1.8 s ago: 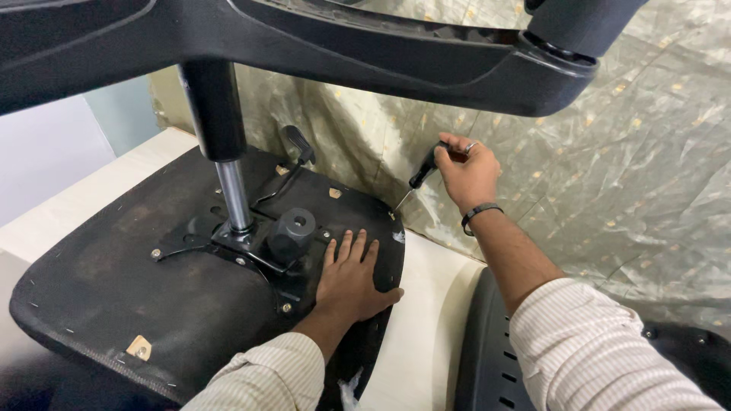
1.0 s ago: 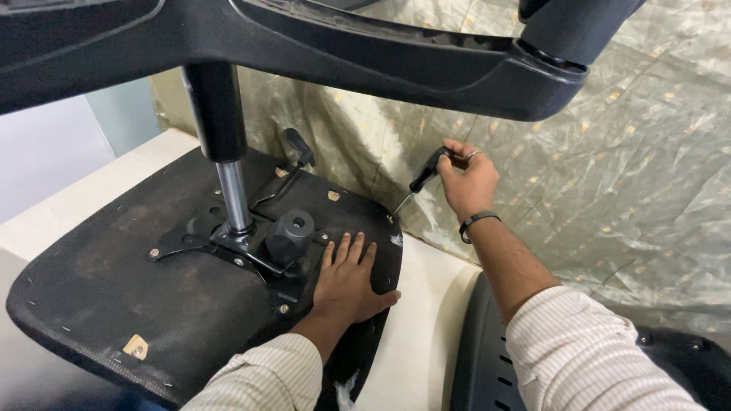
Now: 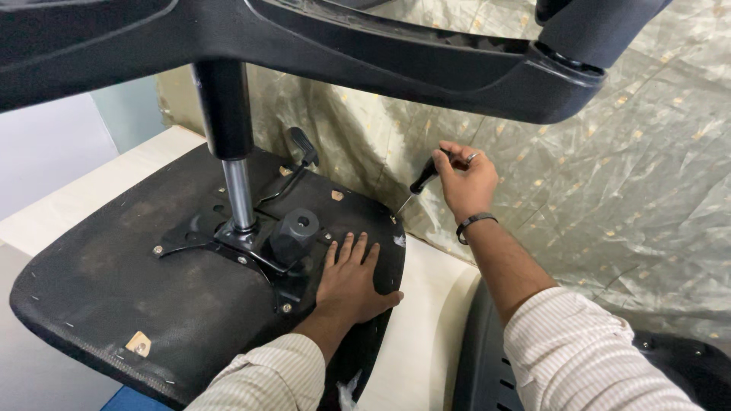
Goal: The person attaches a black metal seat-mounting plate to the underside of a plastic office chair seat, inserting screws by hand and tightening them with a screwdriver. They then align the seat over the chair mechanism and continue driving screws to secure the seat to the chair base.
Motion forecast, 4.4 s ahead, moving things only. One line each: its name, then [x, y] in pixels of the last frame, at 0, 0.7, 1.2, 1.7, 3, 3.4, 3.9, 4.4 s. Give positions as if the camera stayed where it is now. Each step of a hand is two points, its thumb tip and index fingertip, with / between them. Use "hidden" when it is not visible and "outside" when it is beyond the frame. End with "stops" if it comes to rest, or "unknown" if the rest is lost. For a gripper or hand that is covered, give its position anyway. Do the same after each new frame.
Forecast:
black-handled screwdriver: [420, 183] [423, 181] [427, 184] [423, 174] [419, 176] [408, 175] stops
left hand: [398, 299]/[372, 242] [399, 300]/[373, 244] [402, 276]/[376, 237] [423, 182]/[418, 150] [426, 186]/[417, 167] [411, 179]/[409, 170] [420, 183]/[415, 169] [420, 181]/[409, 163]
right hand: [438, 156]/[444, 146] [446, 153]/[450, 148] [449, 157]/[459, 156] [437, 161]/[442, 151] [415, 161]/[424, 153] [412, 161]/[418, 148] [416, 157]/[422, 148] [417, 166]/[422, 158]

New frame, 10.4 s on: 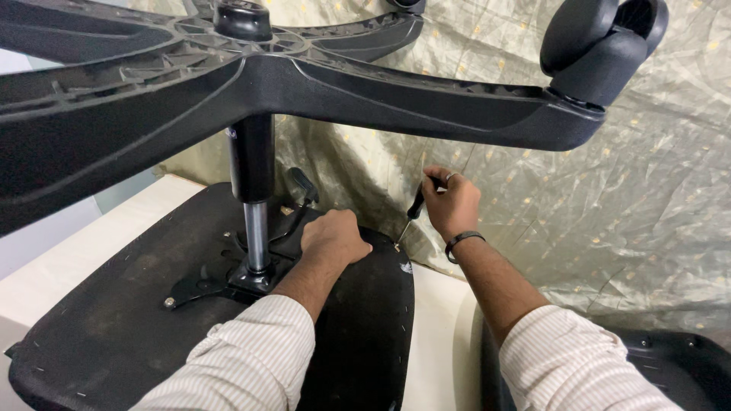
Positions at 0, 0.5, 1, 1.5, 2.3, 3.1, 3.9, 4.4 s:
black-handled screwdriver: [416, 207] [418, 209] [417, 208] [422, 209] [429, 210] [438, 212] [432, 208] [431, 209]
left hand: [367, 251]/[349, 235] [365, 250]/[348, 233] [367, 249]/[347, 233] [368, 244]/[346, 230] [370, 239]/[352, 232] [372, 238]/[354, 232] stops
right hand: [427, 179]/[428, 171] [431, 185]/[435, 176] [427, 184]/[431, 175] [432, 184]/[435, 177] [441, 189]/[440, 174] [450, 186]/[456, 190] [445, 188]/[447, 180] [447, 190]/[448, 176]

